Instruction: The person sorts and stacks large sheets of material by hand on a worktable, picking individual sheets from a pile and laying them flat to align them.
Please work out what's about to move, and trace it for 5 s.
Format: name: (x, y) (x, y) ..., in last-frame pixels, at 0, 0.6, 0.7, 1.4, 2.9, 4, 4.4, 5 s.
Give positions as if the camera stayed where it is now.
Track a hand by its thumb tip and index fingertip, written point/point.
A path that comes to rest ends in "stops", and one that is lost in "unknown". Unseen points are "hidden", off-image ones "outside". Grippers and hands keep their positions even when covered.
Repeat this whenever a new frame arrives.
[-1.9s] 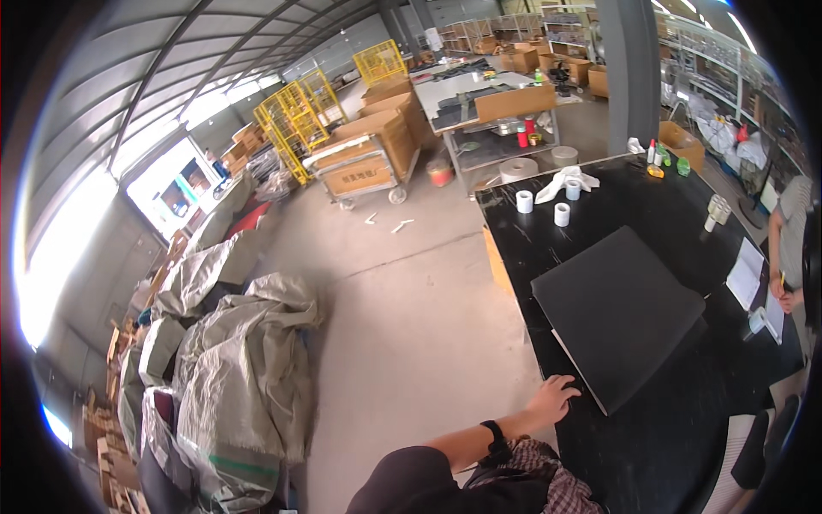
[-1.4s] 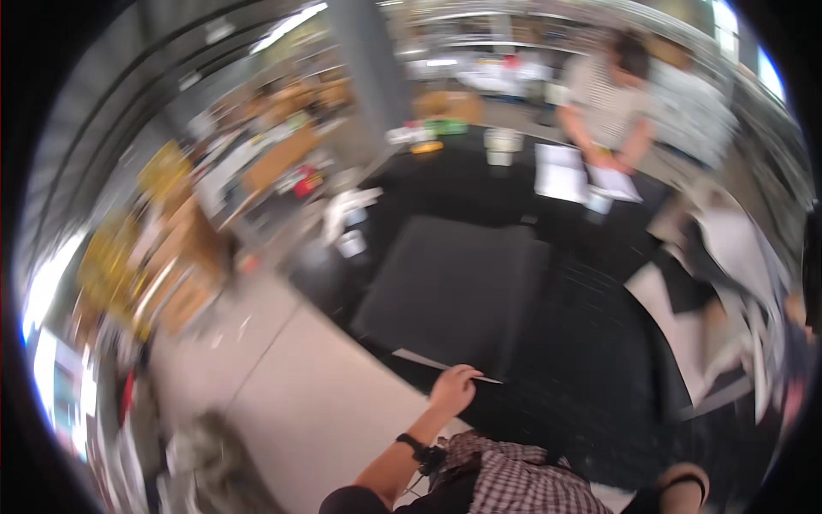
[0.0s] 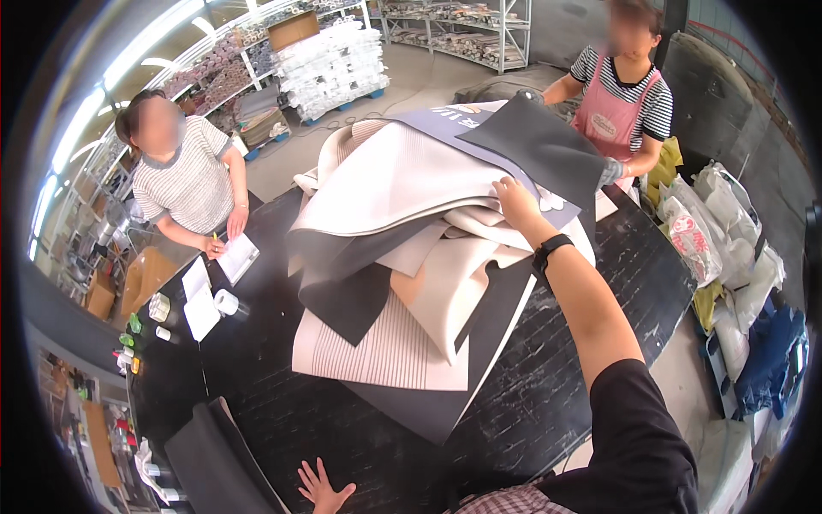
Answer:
left hand: (361, 486)/(316, 458) (358, 489)/(312, 463) (357, 488)/(312, 462) (339, 469)/(314, 457) (330, 464)/(311, 454) stops
right hand: (504, 196)/(497, 183) (503, 195)/(500, 191) (502, 195)/(499, 190) (505, 233)/(498, 211) (583, 332)/(601, 310) (523, 411)/(528, 377) stops

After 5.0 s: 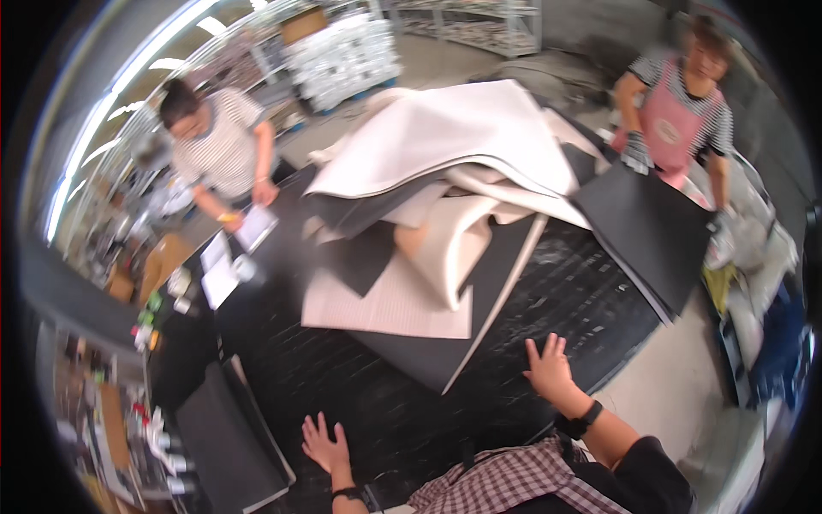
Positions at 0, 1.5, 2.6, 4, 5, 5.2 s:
beige ribbed L-shaped mat with black backing: (437, 135) (435, 131) (424, 157) (510, 260) (468, 273) (466, 271)
beige ribbed L-shaped mat with black backing: hidden hidden hidden (338, 283) (342, 302) (345, 300)
left hand: (337, 423)/(319, 412) (338, 427)/(322, 417) (343, 425)/(326, 414) (394, 347)/(401, 348) (372, 330)/(373, 325) (376, 332)/(378, 327)
right hand: (527, 371)/(532, 336) (501, 171)/(491, 144) (536, 218)/(538, 216) (527, 451)/(532, 434) (575, 359)/(576, 347) (579, 357)/(580, 345)

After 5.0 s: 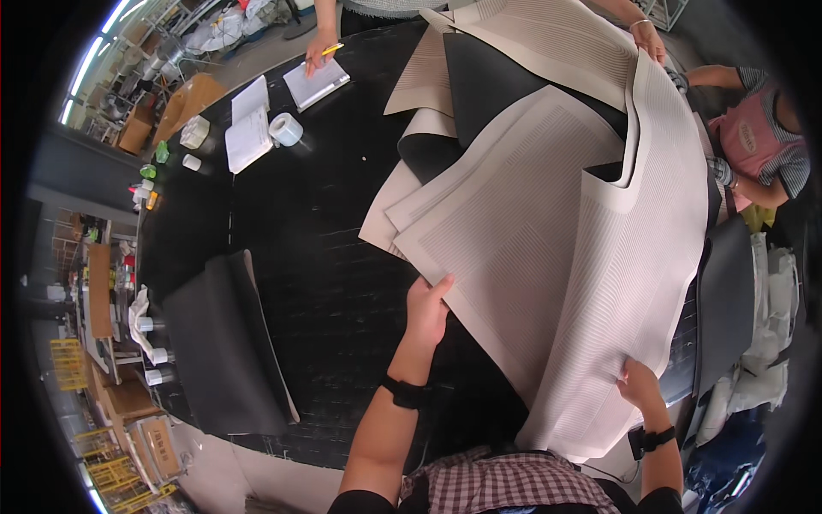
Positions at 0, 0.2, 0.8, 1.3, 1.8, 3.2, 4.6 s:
beige ribbed L-shaped mat with black backing: (604, 270) (606, 269) (608, 264) (602, 259) (605, 252) (583, 310) (559, 411)
beige ribbed L-shaped mat with black backing: (411, 212) (413, 208) (411, 216) (437, 175) (421, 218) (575, 456) (342, 365)
left hand: (449, 271)/(447, 259) (452, 273)/(451, 263) (444, 286)/(444, 274) (435, 308)/(433, 291) (425, 318)/(423, 298) (267, 327)/(275, 311) (244, 398)/(261, 378)
right hand: (620, 379)/(627, 368) (623, 379)/(630, 368) (618, 386)/(627, 373) (614, 379)/(624, 370) (610, 380)/(616, 372) (620, 435)/(616, 424) outside/(630, 485)

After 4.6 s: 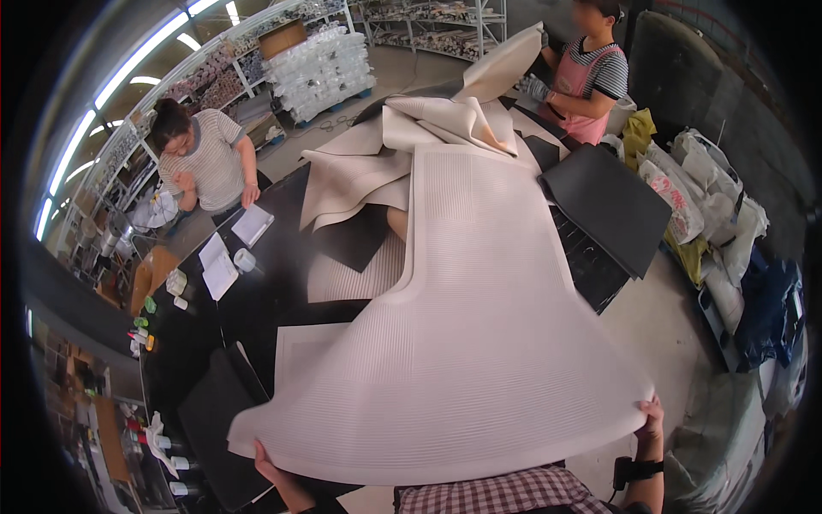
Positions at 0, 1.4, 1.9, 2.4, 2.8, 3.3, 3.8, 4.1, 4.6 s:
beige ribbed L-shaped mat with black backing: (469, 334) (452, 333) (495, 341) (534, 347) (561, 350) hidden hidden hidden (515, 302)
beige ribbed L-shaped mat with black backing: (302, 344) (292, 354) (337, 128) (314, 239) (405, 274) (435, 276) (443, 276) (444, 274) (382, 276)
left hand: (253, 437)/(264, 421) (285, 440)/(295, 421) (86, 458)/(76, 384) unknown
right hand: (641, 401)/(632, 375) (583, 330)/(567, 318) unknown

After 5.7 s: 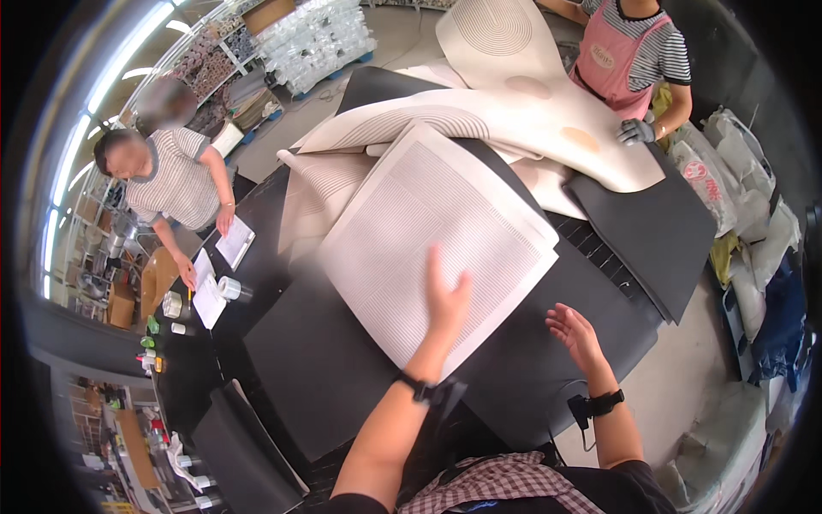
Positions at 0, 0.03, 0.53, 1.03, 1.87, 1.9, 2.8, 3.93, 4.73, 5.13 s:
beige ribbed L-shaped mat with black backing: (514, 366) (514, 366) (514, 366) (514, 366) (514, 366) (514, 366) (440, 303) (351, 425) (447, 331) (437, 345)
beige ribbed L-shaped mat with black backing: (437, 238) (437, 238) (425, 257) (271, 464) (253, 457) (251, 456) (239, 454) stops
left hand: (462, 272)/(427, 246) (438, 285)/(405, 263) (372, 320)/(375, 308) (206, 491)/(189, 473) (245, 510)/(232, 501) (245, 512)/(232, 503) (304, 408)/(293, 410) unknown
right hand: (570, 305)/(558, 300) (568, 304)/(556, 300) (557, 229)/(547, 221) (330, 392)/(317, 362) (299, 478)/(311, 481) (298, 483)/(310, 486) (573, 397)/(551, 402) unknown

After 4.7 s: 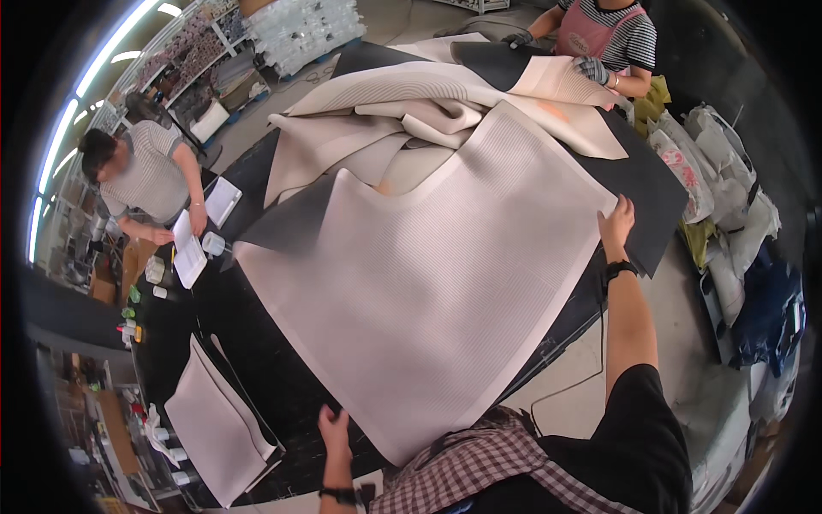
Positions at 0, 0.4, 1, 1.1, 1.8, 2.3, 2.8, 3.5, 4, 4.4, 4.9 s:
beige ribbed L-shaped mat with black backing: (430, 289) (422, 288) (382, 329) (369, 335) (324, 310) (346, 272) (394, 354) (366, 381) stops
beige ribbed L-shaped mat with black backing: (218, 424) (218, 424) (218, 424) (218, 424) (218, 424) (218, 424) (218, 424) (218, 424) (232, 414) (191, 450) (208, 451)
left hand: (345, 403)/(329, 394) (378, 430)/(381, 427) (342, 390)/(351, 389) (346, 380)/(353, 377) (269, 290)/(262, 287) (254, 232)/(259, 235) (377, 425)/(394, 417) (353, 445)/(355, 433) (222, 453)/(225, 450) (123, 494)/(127, 476) (102, 452)/(104, 449)
right hand: (601, 210)/(620, 192) (597, 208)/(602, 210) (489, 421)/(471, 415) (487, 422)/(468, 415) (446, 435)/(438, 419) (381, 394)/(380, 365) (540, 349)/(502, 333) (522, 353)/(528, 364) (279, 410)/(297, 409) (209, 381)/(208, 374) (365, 174)/(332, 165)

